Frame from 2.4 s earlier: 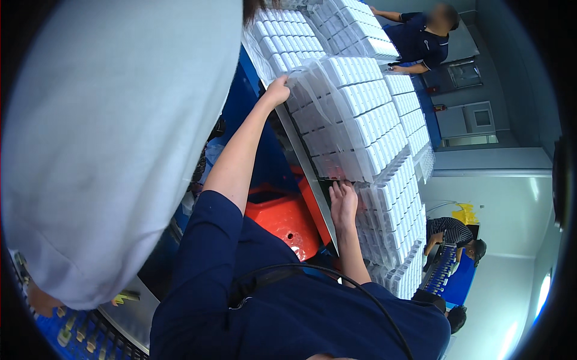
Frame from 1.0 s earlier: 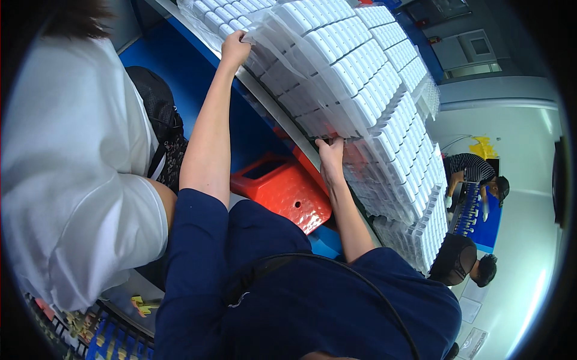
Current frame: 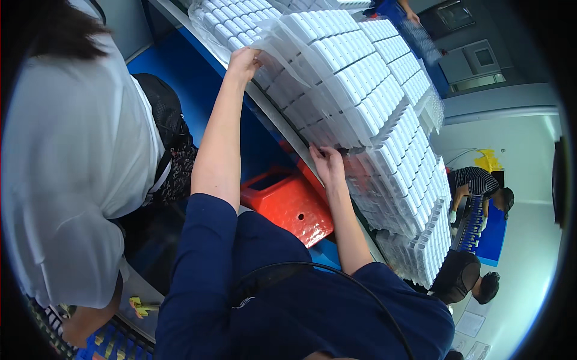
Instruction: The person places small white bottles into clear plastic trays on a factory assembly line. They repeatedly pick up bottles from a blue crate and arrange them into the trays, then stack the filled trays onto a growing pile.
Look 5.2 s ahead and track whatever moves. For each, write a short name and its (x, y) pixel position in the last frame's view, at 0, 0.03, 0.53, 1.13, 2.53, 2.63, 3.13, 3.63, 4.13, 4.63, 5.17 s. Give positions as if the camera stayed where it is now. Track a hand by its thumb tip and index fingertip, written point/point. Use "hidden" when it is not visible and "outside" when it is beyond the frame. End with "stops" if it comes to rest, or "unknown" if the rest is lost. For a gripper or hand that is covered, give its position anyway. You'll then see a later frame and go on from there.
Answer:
left hand: (261, 47)/(262, 44) (261, 47)/(262, 44) (251, 32)/(260, 35) (259, 34)/(259, 43) (262, 25)/(260, 30) (264, 26)/(257, 33) (262, 33)/(251, 46) (267, 29)/(255, 41) (264, 33)/(259, 43) (268, 29)/(267, 36) (267, 28)/(271, 35)
right hand: (321, 148)/(322, 143) (322, 147)/(323, 143) (345, 143)/(327, 136) (353, 131)/(335, 131) (373, 129)/(351, 123) (372, 130)/(351, 125) (370, 128)/(347, 129) (368, 125)/(347, 124) (365, 124)/(343, 126) (368, 123)/(353, 118) (373, 127)/(358, 117)

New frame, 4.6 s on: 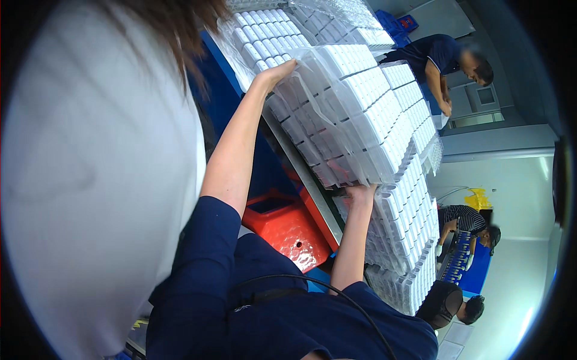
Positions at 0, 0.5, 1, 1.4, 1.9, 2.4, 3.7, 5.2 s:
stack of clear trays of white parts: (352, 112) (350, 113) (346, 103) (327, 122) (299, 237) (205, 300) outside outside
left hand: (295, 59)/(290, 64) (295, 58)/(295, 64) (268, 58)/(272, 59) (217, 163)/(222, 135) (242, 328)/(211, 296) outside/(204, 353) outside outside
right hand: (373, 164)/(359, 156) (378, 169)/(365, 156) (364, 170)/(366, 156) (386, 182)/(381, 160) (371, 244)/(376, 206) (224, 299)/(202, 258) outside outside

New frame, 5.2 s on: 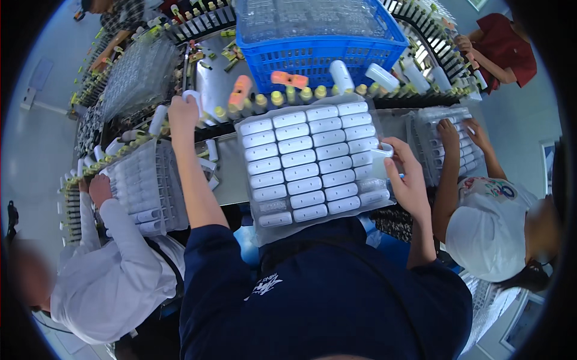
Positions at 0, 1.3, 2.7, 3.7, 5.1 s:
small white plastic part: (382, 160) (168, 124) hidden hidden hidden
small white plastic part: (270, 193) (270, 193) (251, 84) hidden hidden
small white plastic part: (298, 158) (298, 158) (296, 159) (353, 153) hidden
small white plastic part: (302, 172) (302, 172) (302, 172) (296, 167) (309, 139)
left hand: (191, 93)/(186, 100) (226, 219)/(219, 211) (244, 93)/(244, 77) (298, 179)/(298, 166) (308, 145)/(304, 128)
right hand: (388, 161)/(385, 142) (174, 123)/(161, 120) (306, 174)/(302, 164) (347, 157)/(349, 145) (369, 175)/(366, 163)

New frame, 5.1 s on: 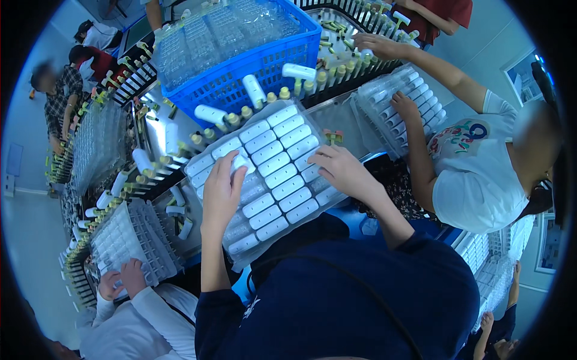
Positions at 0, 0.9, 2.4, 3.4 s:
small white plastic part: (240, 164) (269, 84) hidden hidden
small white plastic part: (315, 171) (312, 169) (240, 90) (282, 77)
small white plastic part: hidden hidden (224, 209) (184, 134)
left hand: (245, 168)/(236, 154) (273, 92)/(267, 79) (228, 218)/(219, 208) (179, 138)/(175, 135)
right hand: (320, 173)/(312, 163) (316, 176)/(310, 169) (241, 98)/(245, 81) (307, 167)/(298, 160)

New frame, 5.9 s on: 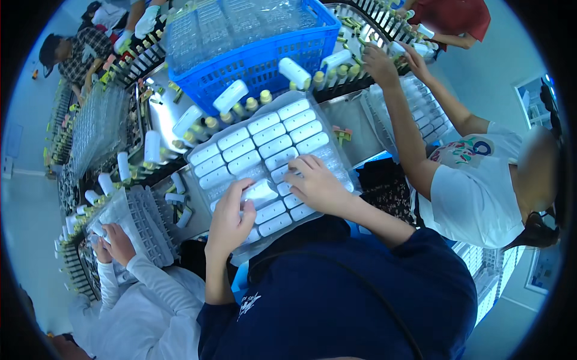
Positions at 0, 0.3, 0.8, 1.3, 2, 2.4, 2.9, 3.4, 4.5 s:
small white plastic part: (260, 192) (282, 175) (249, 170) (250, 168) (201, 214) (214, 209) (234, 179) (269, 62) (260, 82)
small white plastic part: (290, 186) (291, 181) (293, 173) (336, 128) (312, 50) (265, 72) (280, 72) hidden hidden
small white plastic part: (312, 143) (312, 143) (312, 143) (312, 143) (312, 143) (312, 143) (311, 145) (327, 91) (199, 104)
left hand: (258, 203)/(253, 185) (287, 181)/(278, 162) (247, 166)/(248, 159) (249, 164)/(250, 160) (201, 212)/(194, 201) (216, 209)/(205, 198) (238, 180)/(225, 165) (278, 64)/(262, 66) (189, 123)/(173, 111)
right hand: (296, 190)/(290, 180) (294, 190)/(287, 182) (293, 183)/(292, 164) (340, 120)/(327, 121) (305, 51)/(319, 48) (264, 83)/(263, 62) (314, 149)/(308, 140) (333, 89)/(334, 78) (211, 121)/(200, 97)

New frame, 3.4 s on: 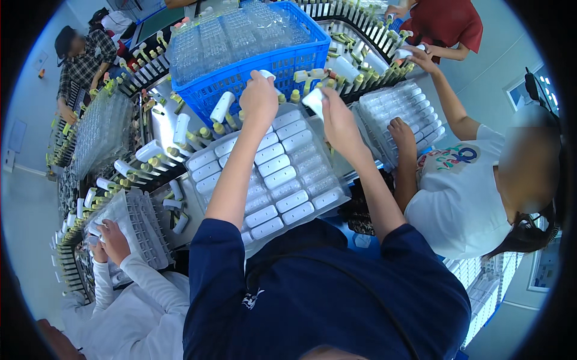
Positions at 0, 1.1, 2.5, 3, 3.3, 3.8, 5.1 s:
small white plastic part: (266, 76) (258, 95) hidden hidden hidden hidden hidden
small white plastic part: (316, 102) (207, 109) hidden hidden hidden hidden hidden
small white plastic part: hidden hidden (245, 96) (214, 122) hidden hidden hidden
small white plastic part: (292, 201) (292, 201) (307, 185) (331, 160) (364, 82) (301, 79) hidden
small white plastic part: (209, 184) (209, 184) (209, 184) (209, 184) (209, 184) (209, 184) (206, 169)
left hand: (274, 79)/(260, 81) (191, 131)/(177, 119) (248, 103)/(248, 86) (223, 125)/(217, 107) (204, 145)/(191, 127) (207, 212)/(199, 202) (197, 166)/(194, 157)
right hand: (323, 101)/(324, 91) (211, 130)/(203, 106) (320, 187)/(317, 179) (329, 160)/(333, 152) (359, 83)/(366, 81) (301, 83)/(298, 70) (293, 144)/(288, 129)

